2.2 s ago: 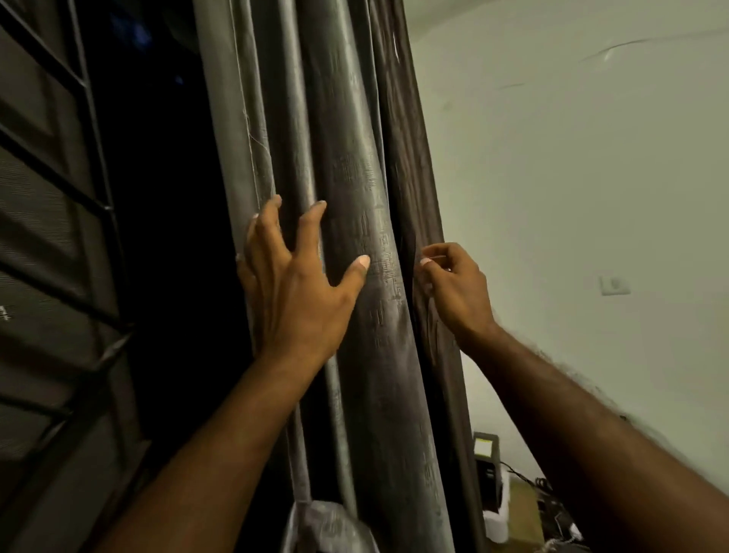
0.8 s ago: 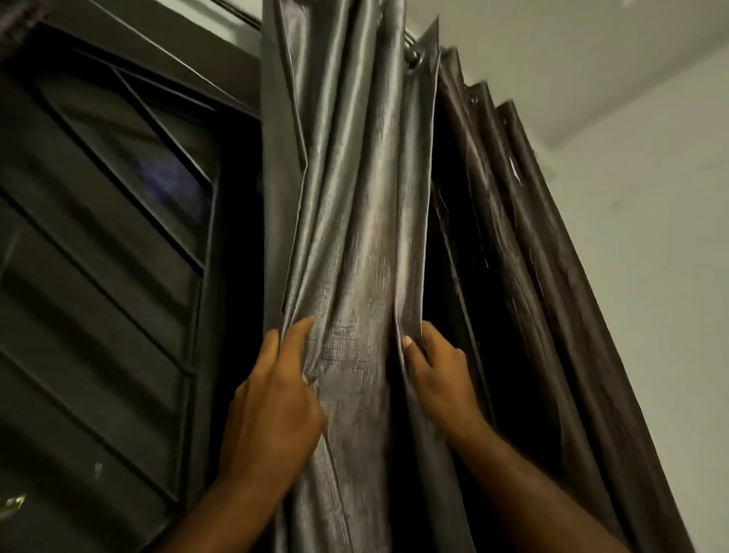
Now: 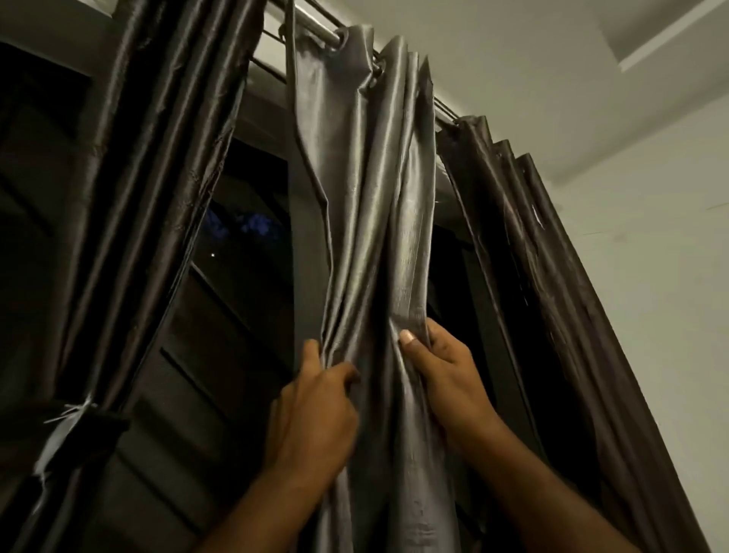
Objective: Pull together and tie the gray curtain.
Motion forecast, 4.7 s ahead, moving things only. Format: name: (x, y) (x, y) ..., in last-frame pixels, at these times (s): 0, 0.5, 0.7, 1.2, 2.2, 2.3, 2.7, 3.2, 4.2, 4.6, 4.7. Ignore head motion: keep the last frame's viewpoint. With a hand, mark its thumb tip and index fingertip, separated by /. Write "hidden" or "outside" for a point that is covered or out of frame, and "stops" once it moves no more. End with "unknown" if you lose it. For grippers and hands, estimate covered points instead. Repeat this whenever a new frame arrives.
gray curtain: (370, 285) (402, 305) (401, 301) (417, 291) (408, 300) (409, 300) (363, 278) (356, 301) (358, 295) (327, 268) (351, 280)
left hand: (343, 377)/(353, 360) (390, 387)/(362, 336) (385, 379)/(387, 341) (437, 372)/(426, 354) (430, 365)/(423, 351) (428, 364)/(425, 338) (430, 351)/(406, 313) (423, 357)/(443, 336) (343, 354)/(351, 306) (301, 343)/(315, 310) (345, 360)/(348, 315)
right hand: (401, 332)/(384, 324) (461, 334)/(442, 322) (461, 335)/(443, 326) (481, 336)/(463, 324) (463, 319)/(457, 342) (468, 320)/(460, 342) (454, 318)/(443, 327) (427, 316)/(426, 343) (366, 321)/(368, 332) (314, 292)/(308, 312) (342, 306)/(338, 331)

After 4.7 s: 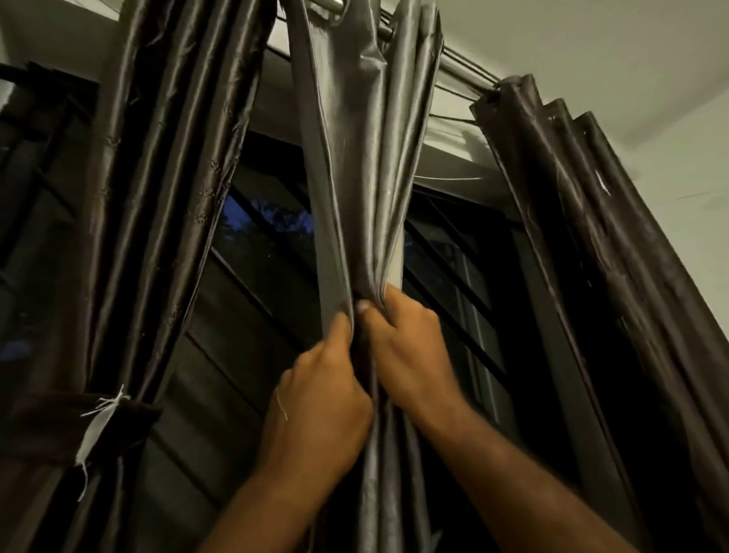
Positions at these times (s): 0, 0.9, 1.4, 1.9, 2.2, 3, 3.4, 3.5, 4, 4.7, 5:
gray curtain: (364, 262) (412, 526) outside outside outside outside outside outside outside outside outside
left hand: (359, 349)/(363, 301) outside/(401, 542) outside outside outside outside outside outside outside outside outside
right hand: (356, 291)/(353, 318) outside outside outside outside outside outside outside outside outside outside

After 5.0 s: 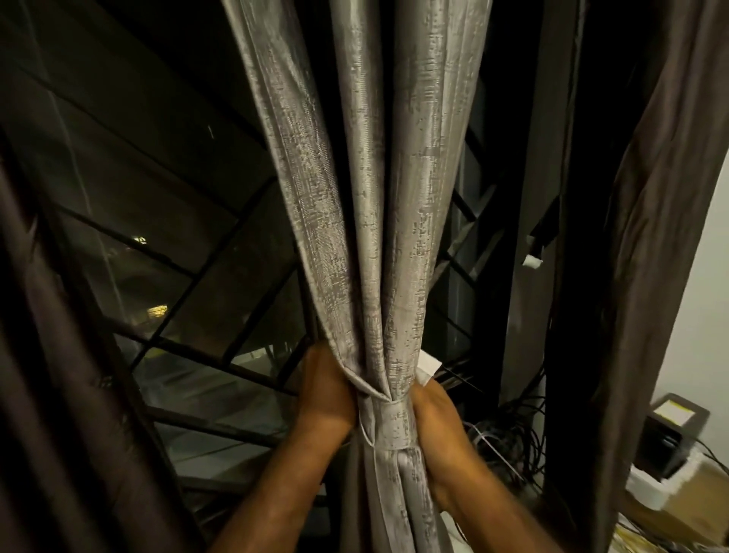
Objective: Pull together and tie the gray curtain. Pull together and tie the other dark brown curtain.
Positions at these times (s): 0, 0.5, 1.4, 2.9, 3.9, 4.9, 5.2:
gray curtain: (370, 274) (377, 275) (344, 274) (357, 268) (370, 247) outside outside
gray fabric tieback: (390, 422) (396, 412) (393, 384) (395, 368) (410, 359) hidden hidden
left hand: (361, 337)/(375, 348) (433, 375)/(414, 339) (373, 344)/(364, 320) (399, 344)/(381, 319) (408, 310)/(324, 273) (661, 21)/(646, 9) outside
right hand: (391, 368)/(368, 365) (405, 353)/(385, 342) (443, 365)/(432, 345) (405, 329)/(402, 325) (433, 294)/(420, 284) outside outside

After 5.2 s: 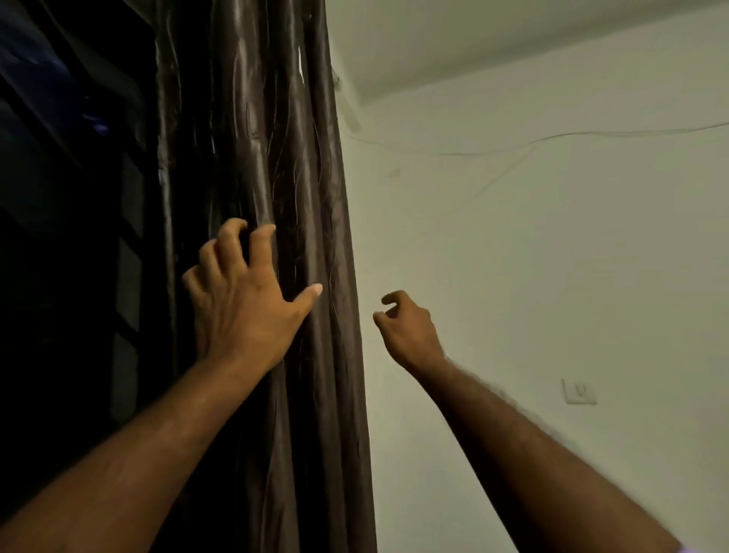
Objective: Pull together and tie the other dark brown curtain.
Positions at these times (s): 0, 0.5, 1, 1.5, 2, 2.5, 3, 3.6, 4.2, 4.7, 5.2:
dark brown curtain: (285, 268) (279, 250) (255, 202) (108, 149) (203, 168) (155, 133) (97, 143) outside (101, 374) (176, 415) (149, 416)
left hand: (318, 288)/(267, 233) (252, 294)/(259, 231) (203, 274)/(209, 218) (65, 253)/(74, 200) (159, 236)/(124, 153) (200, 227)/(210, 234) (32, 250)/(65, 196) outside outside/(16, 347) outside/(20, 535) outside
right hand: (378, 312)/(382, 300) (349, 283)/(372, 277) (312, 253)/(308, 251) (100, 156)/(87, 145) (253, 220)/(245, 213) (168, 183)/(180, 223) (126, 212)/(117, 208) outside (124, 367)/(136, 335) (206, 390)/(224, 342) (208, 434)/(227, 339)

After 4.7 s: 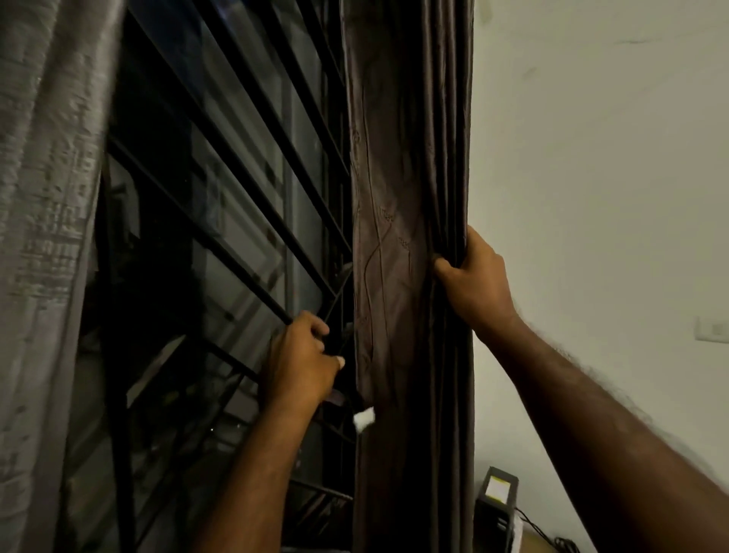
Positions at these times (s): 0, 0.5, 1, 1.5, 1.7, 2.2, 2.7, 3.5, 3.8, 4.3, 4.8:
dark brown curtain: (410, 274) (404, 269) (368, 257) (375, 257) (379, 254) (373, 247) (346, 257) (346, 277) (352, 277) (359, 272) (366, 263)
dark brown fabric tieback: (347, 399) (331, 419) (397, 348) (384, 347) (380, 351) (390, 354) (379, 354) (380, 357) (377, 363) (386, 360) (389, 366)
left hand: (342, 355)/(327, 331) (332, 382)/(334, 386) (374, 334)/(383, 332) (350, 347)/(311, 311) (339, 352)/(344, 363) (362, 344)/(376, 341) (382, 317)/(379, 312) (384, 330)/(374, 309) (387, 328)/(376, 310) (400, 335)/(390, 314) (405, 335)/(394, 314)
right hand: (436, 257)/(442, 225) (441, 287)/(468, 216) (377, 353)/(373, 322) (430, 315)/(399, 328) (433, 316)/(405, 331) (420, 310)/(380, 313) (402, 346)/(405, 347) (392, 340)/(388, 341) (393, 343)/(389, 335) (404, 347)/(399, 341) (410, 354)/(401, 346)

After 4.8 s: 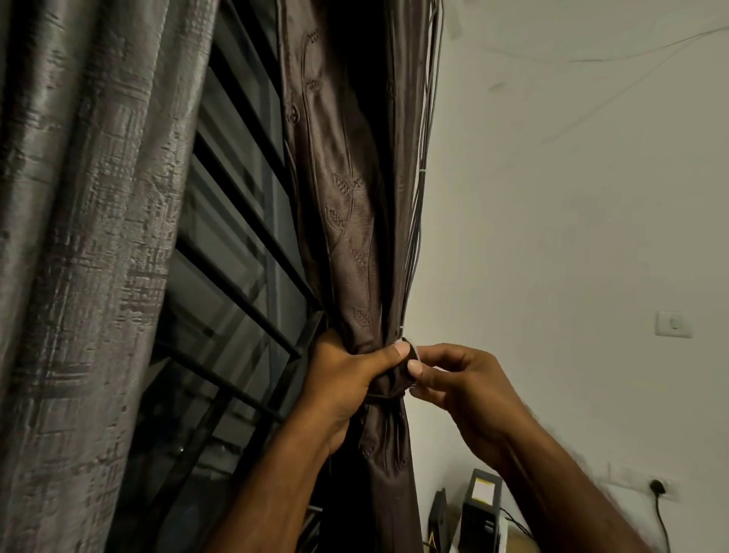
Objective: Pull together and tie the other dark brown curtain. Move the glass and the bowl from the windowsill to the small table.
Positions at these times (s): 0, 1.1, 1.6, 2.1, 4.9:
dark brown curtain: (362, 274) (374, 285) (381, 293) (385, 336) hidden
dark brown fabric tieback: (390, 379) (405, 379) (403, 375) (390, 372) hidden
left hand: (405, 347)/(392, 325) (414, 351)/(397, 327) (412, 346)/(380, 321) (387, 392)/(348, 359) outside
right hand: (410, 366)/(401, 358) (428, 361)/(418, 355) (434, 353)/(428, 346) (458, 383)/(457, 364) outside

